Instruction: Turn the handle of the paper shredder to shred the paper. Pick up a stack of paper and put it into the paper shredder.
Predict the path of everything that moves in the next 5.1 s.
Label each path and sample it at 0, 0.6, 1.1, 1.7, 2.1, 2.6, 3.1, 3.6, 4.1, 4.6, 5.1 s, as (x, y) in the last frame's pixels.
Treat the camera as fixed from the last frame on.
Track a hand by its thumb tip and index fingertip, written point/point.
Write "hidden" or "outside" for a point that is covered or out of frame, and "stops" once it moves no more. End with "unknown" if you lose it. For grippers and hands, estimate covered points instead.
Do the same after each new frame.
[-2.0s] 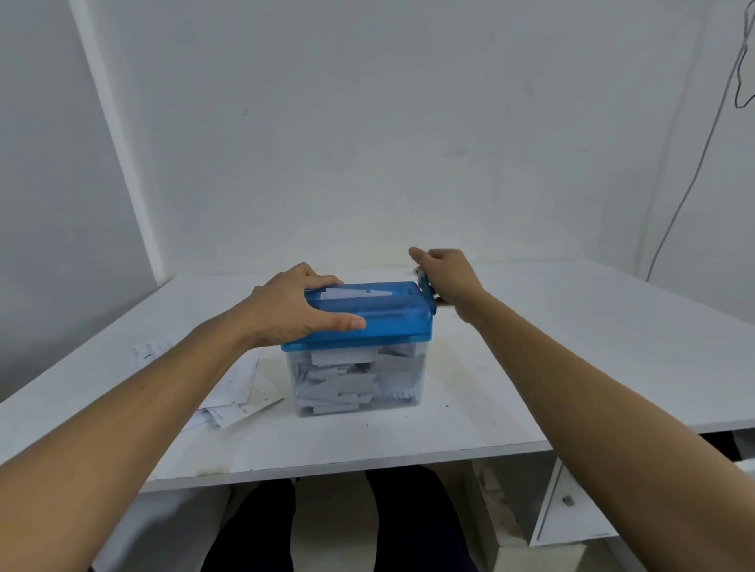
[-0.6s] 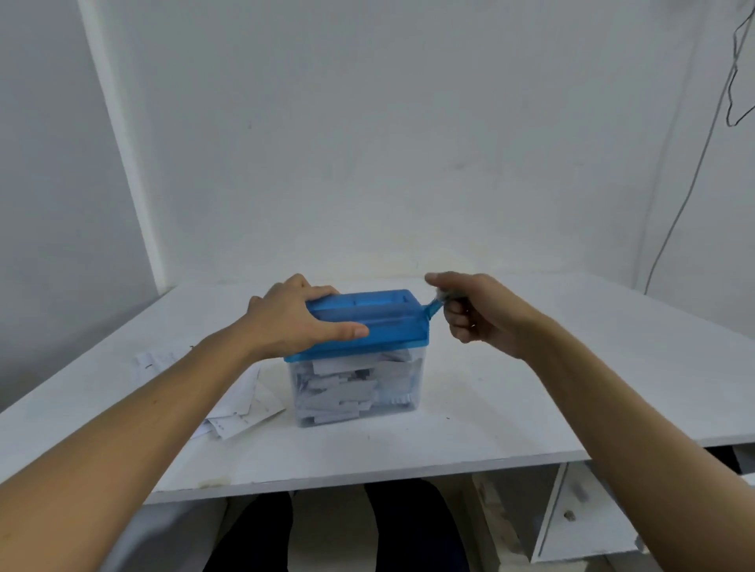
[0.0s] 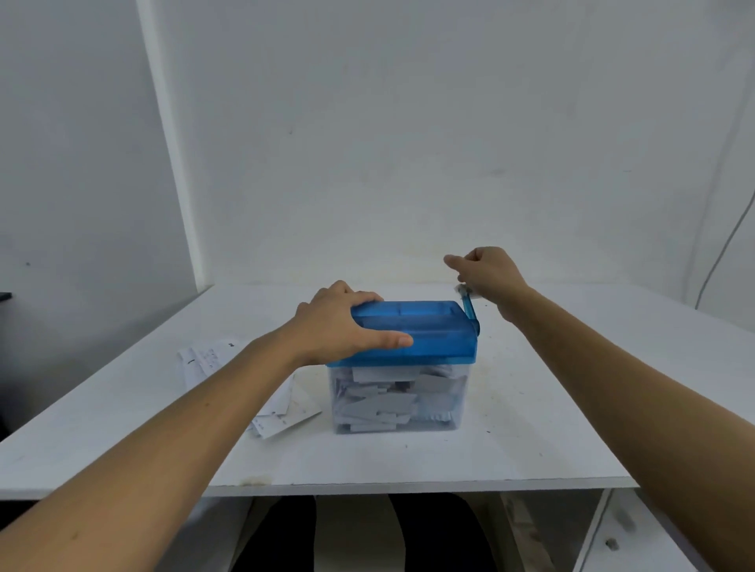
folded white paper with printed table: (274, 392) (274, 392) (239, 382) (253, 377) (257, 382) (239, 362) (256, 361) (241, 358) (260, 254) (383, 275) (389, 280)
left hand: (414, 337)/(383, 300) (256, 311)/(259, 312) (224, 383)/(224, 368) (221, 383)/(231, 369) (218, 386)/(239, 374) (225, 333)/(227, 354) (213, 349)/(222, 357) (201, 324)/(222, 350) (249, 235)/(259, 241) (359, 284)/(363, 271) (355, 289)/(361, 280)
right hand: (446, 254)/(458, 271) (302, 265)/(305, 267) (236, 377)/(283, 351) (250, 397)/(268, 350) (282, 396)/(283, 340) (256, 351)/(282, 310) (267, 339)/(284, 332) (259, 333)/(259, 344) (280, 249)/(264, 245) (399, 272)/(396, 264) (406, 277)/(402, 266)

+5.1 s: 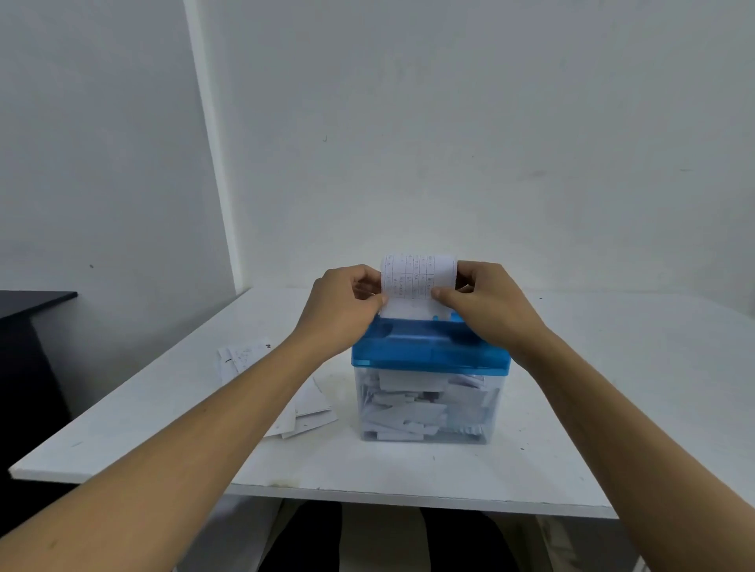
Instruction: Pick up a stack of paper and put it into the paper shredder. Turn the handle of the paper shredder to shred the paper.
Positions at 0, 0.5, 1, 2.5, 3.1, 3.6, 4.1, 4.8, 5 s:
blue shredder crank handle: (502, 313) (502, 313) (502, 313) (525, 352) (520, 319) (518, 342) (520, 363) (535, 318) (521, 319)
folded white paper with printed table: (419, 287) (418, 295) (413, 307) (430, 324) (435, 317) (448, 323) (438, 323) (441, 306) (438, 299)
left hand: (384, 295)/(390, 286) (392, 304)/(394, 297) (406, 309)/(403, 299) (456, 333)/(385, 274) (460, 337)/(400, 289) (470, 340)/(396, 275) (462, 325)/(393, 280) (477, 338)/(415, 284) (475, 337)/(412, 296)
right hand: (436, 285)/(432, 273) (437, 297)/(436, 292) (501, 271)/(479, 269) (523, 387)/(567, 382) (502, 277)/(511, 285) (488, 317)/(491, 331) (514, 380)/(510, 386) (521, 275)/(552, 305) (500, 279)/(513, 306)

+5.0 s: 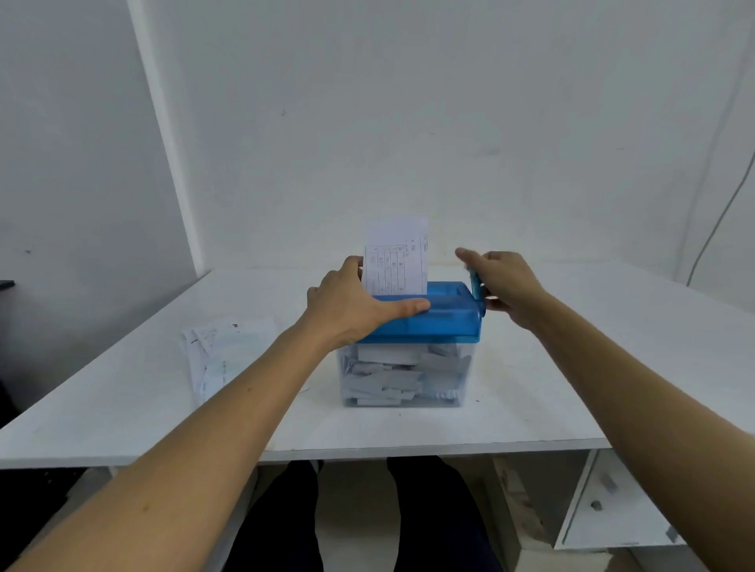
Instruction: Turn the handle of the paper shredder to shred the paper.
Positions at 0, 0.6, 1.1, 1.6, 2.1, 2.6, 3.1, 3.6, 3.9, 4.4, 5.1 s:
blue shredder crank handle: (475, 284) (481, 331) (492, 307) (476, 276) (482, 326) (494, 310) (490, 275) (486, 327) (490, 303) (482, 286) hidden
folded white paper with printed table: (395, 257) (404, 274) (404, 274) (404, 274) (404, 274) (404, 274) (404, 274) hidden hidden hidden hidden
left hand: (433, 299)/(376, 267) (433, 297)/(393, 272) (434, 301)/(395, 271) (436, 304)/(398, 271) (433, 300)/(389, 290) (437, 295)/(400, 294) (438, 301)/(401, 279) (434, 300)/(397, 281) (432, 293)/(396, 278) (438, 298)/(403, 279) (298, 233)/(307, 250)
right hand: (456, 248)/(468, 274) (471, 323)/(467, 359) (497, 285)/(504, 327) (468, 238)/(468, 262) (476, 338)/(480, 353) (497, 301)/(520, 330) (484, 235)/(486, 265) (480, 336)/(480, 348) (491, 303)/(496, 327) (471, 253)/(475, 276) (371, 239)/(374, 244)

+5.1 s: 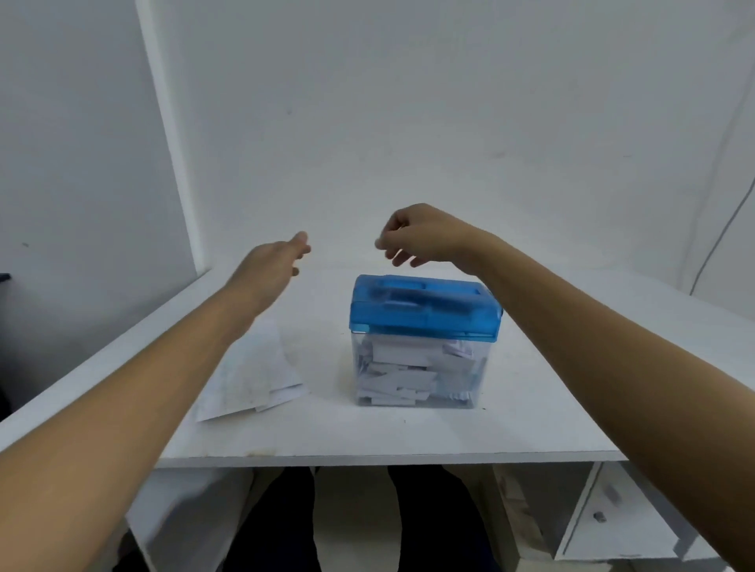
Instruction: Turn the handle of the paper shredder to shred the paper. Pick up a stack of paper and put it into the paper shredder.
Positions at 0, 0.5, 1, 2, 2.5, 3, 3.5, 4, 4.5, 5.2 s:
folded white paper with handwritten lines: (244, 375) (244, 375) (220, 371) (241, 355) (244, 359) (211, 295) (331, 204) (416, 232) (420, 236) (422, 250)
left hand: (305, 233)/(313, 251) (221, 352)/(212, 345) (223, 362)/(217, 367) (230, 367)/(235, 352) (229, 355)/(231, 366) (229, 288)/(238, 300) (324, 203)/(324, 200) (398, 209)/(397, 227) (400, 226)/(396, 235) (387, 269)/(394, 254)
right hand: (380, 241)/(383, 246) (230, 339)/(258, 341) (248, 373)/(278, 349) (273, 364)/(284, 335) (277, 350)/(280, 329) (249, 291)/(265, 260) (342, 224)/(345, 211) (409, 222)/(413, 242) (419, 236)/(414, 235) (425, 262)/(424, 250)

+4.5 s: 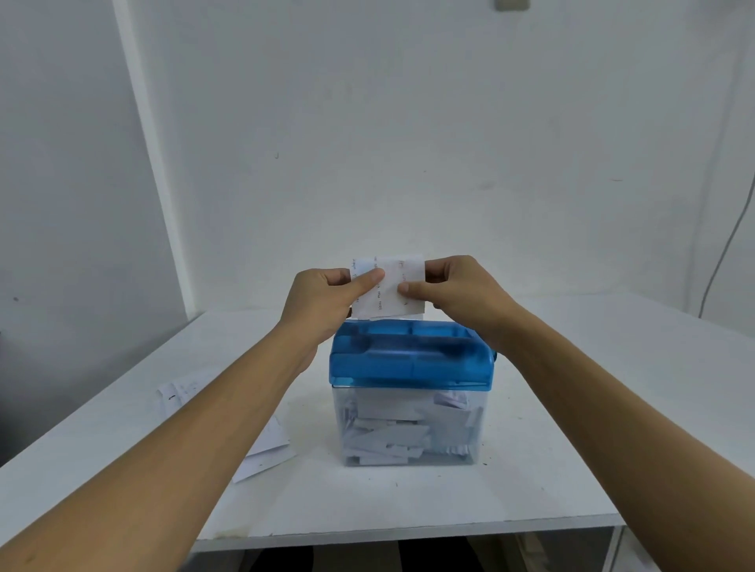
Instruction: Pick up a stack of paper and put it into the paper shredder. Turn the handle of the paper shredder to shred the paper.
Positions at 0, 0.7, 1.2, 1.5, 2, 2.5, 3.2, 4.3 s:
blue shredder crank handle: hidden hidden hidden hidden hidden (490, 357) (496, 360) (520, 373)
folded white paper with handwritten lines: (388, 288) (394, 301) (393, 307) (390, 315) (387, 323) (391, 326) (403, 338) (416, 336)
left hand: (379, 268)/(376, 277) (370, 313)/(376, 298) (373, 316)/(378, 309) (386, 324)/(383, 319) (383, 328)/(376, 314) (404, 332)/(379, 317) (429, 358)/(404, 333) (443, 358)/(395, 341)
right hand: (400, 278)/(396, 276) (408, 305)/(408, 292) (407, 316)/(408, 305) (404, 318)/(412, 322) (508, 370)/(468, 320) (454, 413)/(452, 362) (504, 374)/(527, 356) (519, 351)/(527, 371)

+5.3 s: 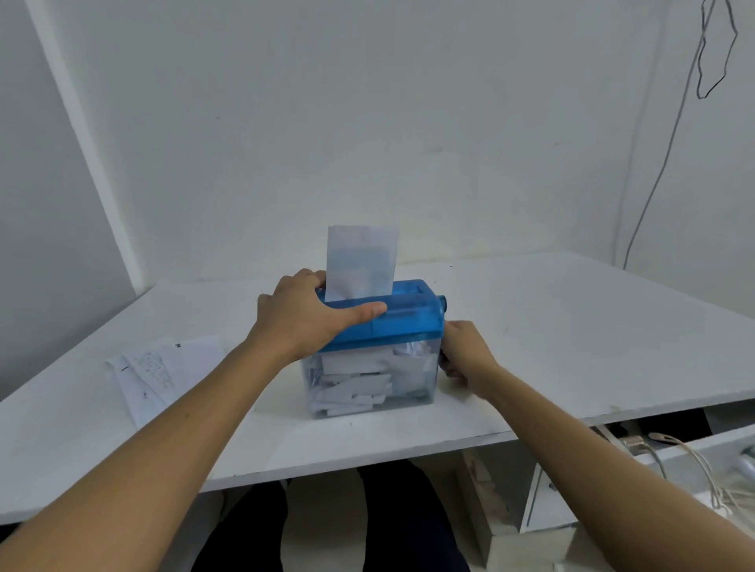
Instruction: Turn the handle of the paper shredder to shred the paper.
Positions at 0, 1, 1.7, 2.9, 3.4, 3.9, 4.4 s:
blue shredder crank handle: (444, 324) (446, 294) (461, 303) (452, 323) (452, 282) (445, 294) (449, 296)
left hand: (387, 299)/(344, 284) (394, 317)/(349, 294) (393, 309)/(367, 283) (394, 308)/(364, 285) (393, 304)/(363, 280) (392, 302)/(366, 279) (385, 295)/(363, 274)
right hand: (431, 326)/(431, 345) (421, 256)/(438, 268) (462, 274)/(481, 309) (446, 348)/(453, 361) (448, 255)/(476, 266) (428, 280)/(436, 294) (399, 255)/(399, 261)

